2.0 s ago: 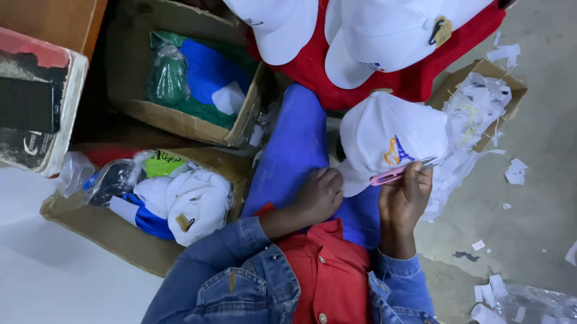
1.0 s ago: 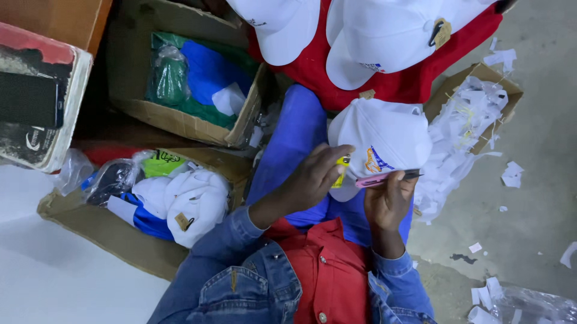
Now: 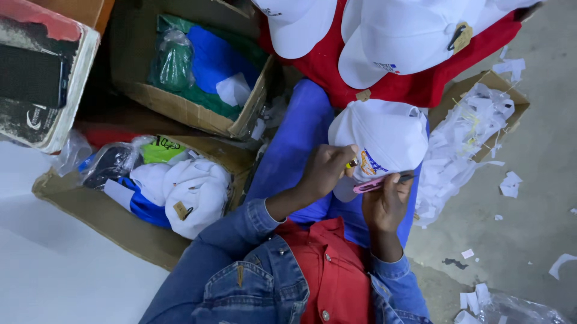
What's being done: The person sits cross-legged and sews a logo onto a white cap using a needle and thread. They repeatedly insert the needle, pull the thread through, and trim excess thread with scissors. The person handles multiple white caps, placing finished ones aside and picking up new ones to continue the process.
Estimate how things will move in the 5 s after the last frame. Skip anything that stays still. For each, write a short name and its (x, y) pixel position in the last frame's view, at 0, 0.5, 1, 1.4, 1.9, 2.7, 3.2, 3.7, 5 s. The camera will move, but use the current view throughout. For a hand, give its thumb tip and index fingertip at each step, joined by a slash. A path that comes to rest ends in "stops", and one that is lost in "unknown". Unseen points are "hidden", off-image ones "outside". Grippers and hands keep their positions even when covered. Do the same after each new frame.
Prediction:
white cap with embroidered logo: (380, 142) (379, 140) (378, 140) (377, 140) (381, 139) (364, 148) (350, 144) (168, 168) (174, 186)
pink thread snips: (381, 184) (381, 183) (381, 182) (382, 182) (385, 181) (376, 185) (392, 180) (386, 176) (391, 174)
yellow lighter: (351, 164) (353, 160) (352, 162) hidden hidden (293, 123) (291, 140) (174, 155) hidden
left hand: (356, 148)/(351, 176) (359, 147)/(357, 172) (357, 144)/(356, 172) (359, 148)/(355, 171) (360, 154)/(349, 172) (309, 126)/(311, 101) (314, 145)/(310, 131) (174, 168)/(186, 143) (335, 206)/(336, 192)
right hand: (400, 173)/(400, 159) (399, 174)/(402, 158) (397, 175)/(402, 158) (403, 171)/(403, 156) (408, 171)/(404, 157) (399, 167)/(395, 154) (417, 174)/(408, 161) (397, 164)/(384, 161) (414, 162)/(391, 162)

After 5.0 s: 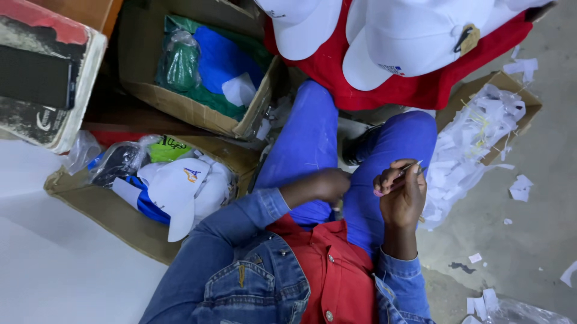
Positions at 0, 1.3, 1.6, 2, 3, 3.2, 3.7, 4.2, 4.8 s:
white cap with embroidered logo: (300, 18) (300, 18) (300, 18) (305, 1) (368, 169) (374, 167) (373, 166) (369, 167) (368, 168)
pink thread snips: (395, 178) (377, 169) (337, 81) outside (320, 136) (329, 178) (351, 178) (347, 180) (349, 186)
left hand: (338, 208)/(340, 194) (368, 188)/(374, 170) (347, 108)/(345, 105) outside (333, 155)/(343, 135) (332, 167)/(347, 149) (348, 188)/(361, 168) (344, 187)/(355, 171) (346, 192)/(361, 180)
right hand: (418, 166)/(395, 166) (389, 161)/(380, 140) (384, 163)/(381, 135) (362, 164)/(351, 148) (401, 173)/(382, 164) (397, 174)/(386, 162) (400, 172)/(397, 161) (390, 175)/(384, 170) (384, 175)/(380, 174)

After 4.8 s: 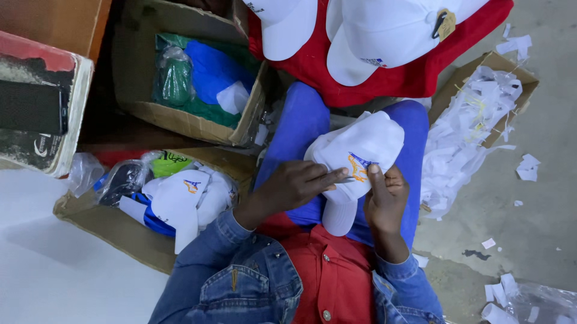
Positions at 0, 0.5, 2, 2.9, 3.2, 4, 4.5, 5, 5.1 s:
pink thread snips: (337, 180) (338, 183) (336, 181) (342, 186) (343, 182) (340, 186) (325, 168) stops
left hand: (335, 186)/(348, 173) (334, 189)/(350, 176) (334, 187)/(346, 172) (345, 195)/(350, 171) (345, 189)/(354, 171) (342, 191)/(348, 169) (324, 178)/(341, 165) (324, 180)/(341, 170) (328, 181)/(342, 169)
right hand: (373, 165)/(370, 165) (372, 167)/(369, 169) (374, 172)/(372, 167) (380, 173)/(375, 164) (381, 172)/(373, 168) (385, 171)/(370, 167) (374, 170)/(361, 169) (372, 169)/(360, 171) (372, 171)/(358, 173)

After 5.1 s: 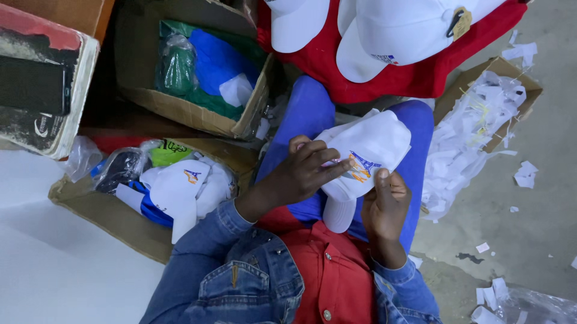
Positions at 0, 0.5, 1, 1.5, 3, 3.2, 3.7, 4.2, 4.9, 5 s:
pink thread snips: (334, 163) (333, 161) (334, 162) (342, 168) stops
left hand: (336, 175)/(351, 164) (336, 175)/(350, 165) (337, 175)/(350, 167) (334, 171)/(350, 163) (348, 177)/(358, 173) stops
right hand: (382, 167)/(368, 168) (380, 171)/(366, 171) (380, 168)/(365, 169) (376, 168)/(362, 165) (382, 172)/(385, 179) (384, 175)/(387, 179) stops

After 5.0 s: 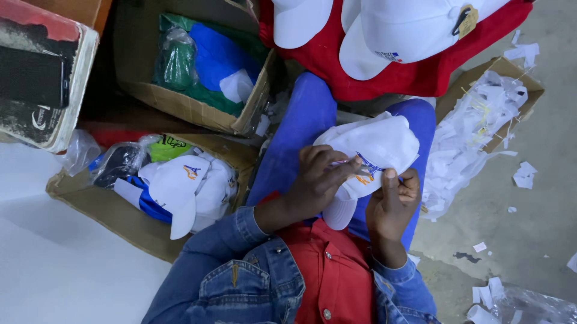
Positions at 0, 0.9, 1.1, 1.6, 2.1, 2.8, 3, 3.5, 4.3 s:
pink thread snips: (350, 168) (346, 163) (345, 164) (351, 167) (353, 165) (352, 164) (339, 155) (365, 178) (346, 168)
left hand: (350, 173)/(360, 163) (343, 166)/(355, 160) (345, 170)/(353, 155) (348, 175)/(359, 162) (353, 168)/(360, 162) (349, 166)/(358, 159) (336, 160)/(342, 142) (368, 166)/(368, 166) (342, 157)/(348, 160)
right hand: (393, 172)/(393, 174) (393, 174)/(392, 174) (407, 169)/(401, 173) (407, 172)/(401, 176) (402, 170)/(395, 173) (403, 174)/(398, 176) (403, 174)/(397, 172) (413, 181)/(400, 159) (363, 168)/(367, 154)

